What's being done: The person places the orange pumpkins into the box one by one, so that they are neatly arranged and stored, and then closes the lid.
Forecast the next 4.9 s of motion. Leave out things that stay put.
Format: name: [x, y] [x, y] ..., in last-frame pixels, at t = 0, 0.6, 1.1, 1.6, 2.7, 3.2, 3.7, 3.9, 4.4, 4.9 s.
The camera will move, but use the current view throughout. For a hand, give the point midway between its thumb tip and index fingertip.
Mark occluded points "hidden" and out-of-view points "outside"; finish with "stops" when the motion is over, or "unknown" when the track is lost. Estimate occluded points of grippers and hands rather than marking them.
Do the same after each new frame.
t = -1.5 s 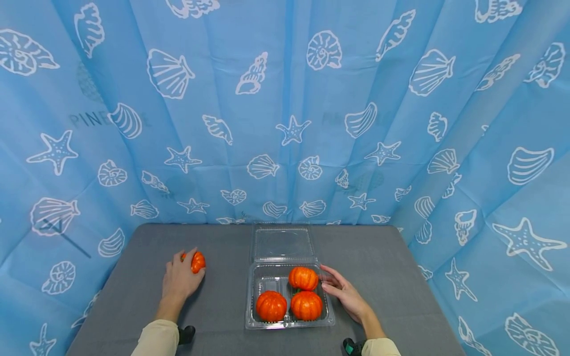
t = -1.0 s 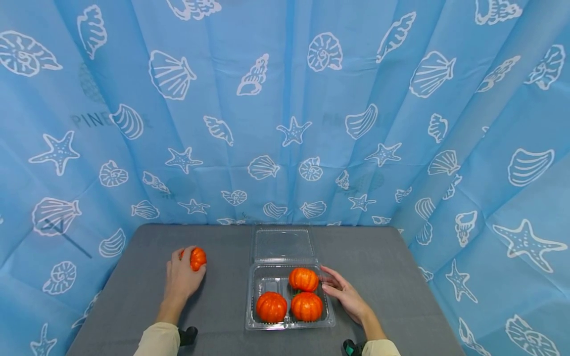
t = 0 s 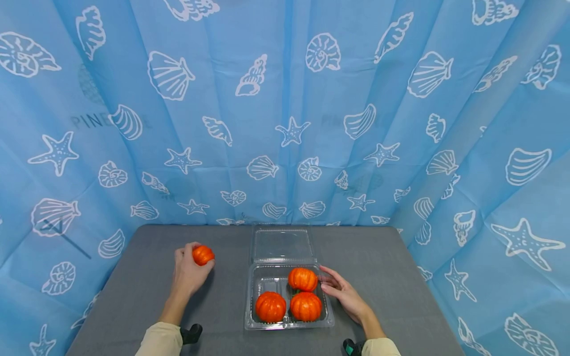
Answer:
small orange pumpkin: [202, 255] [213, 253] [226, 252] [240, 253] [264, 267] [268, 274] stops
left hand: [211, 253] [223, 245] [236, 245] [245, 248] [270, 263] [275, 271] stops

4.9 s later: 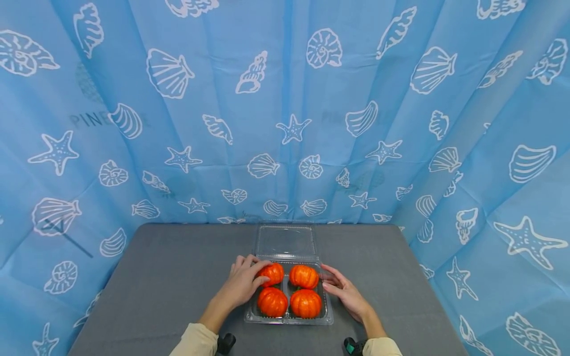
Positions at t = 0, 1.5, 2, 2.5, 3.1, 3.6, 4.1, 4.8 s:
left hand: [277, 272] [258, 249] stops

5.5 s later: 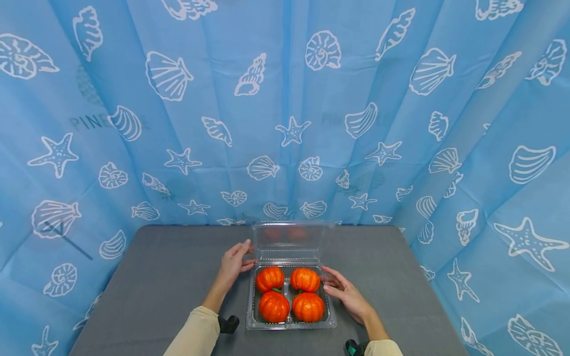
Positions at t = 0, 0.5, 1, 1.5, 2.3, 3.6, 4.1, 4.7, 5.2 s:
small orange pumpkin: [270, 279] [270, 279] [270, 279] [270, 279] [270, 279] [270, 265] [271, 255] stops
clear plastic box with hinged lid: [290, 291] [290, 291] [291, 291] [292, 290] [294, 290] [289, 279] [289, 269] stops
left hand: [257, 246] [257, 250] [258, 254] [259, 259] [262, 266] [253, 266] [255, 273] [258, 286] [258, 289]
right hand: [328, 276] [328, 276] [328, 276] [330, 275] [337, 270] [329, 266] [330, 259] stops

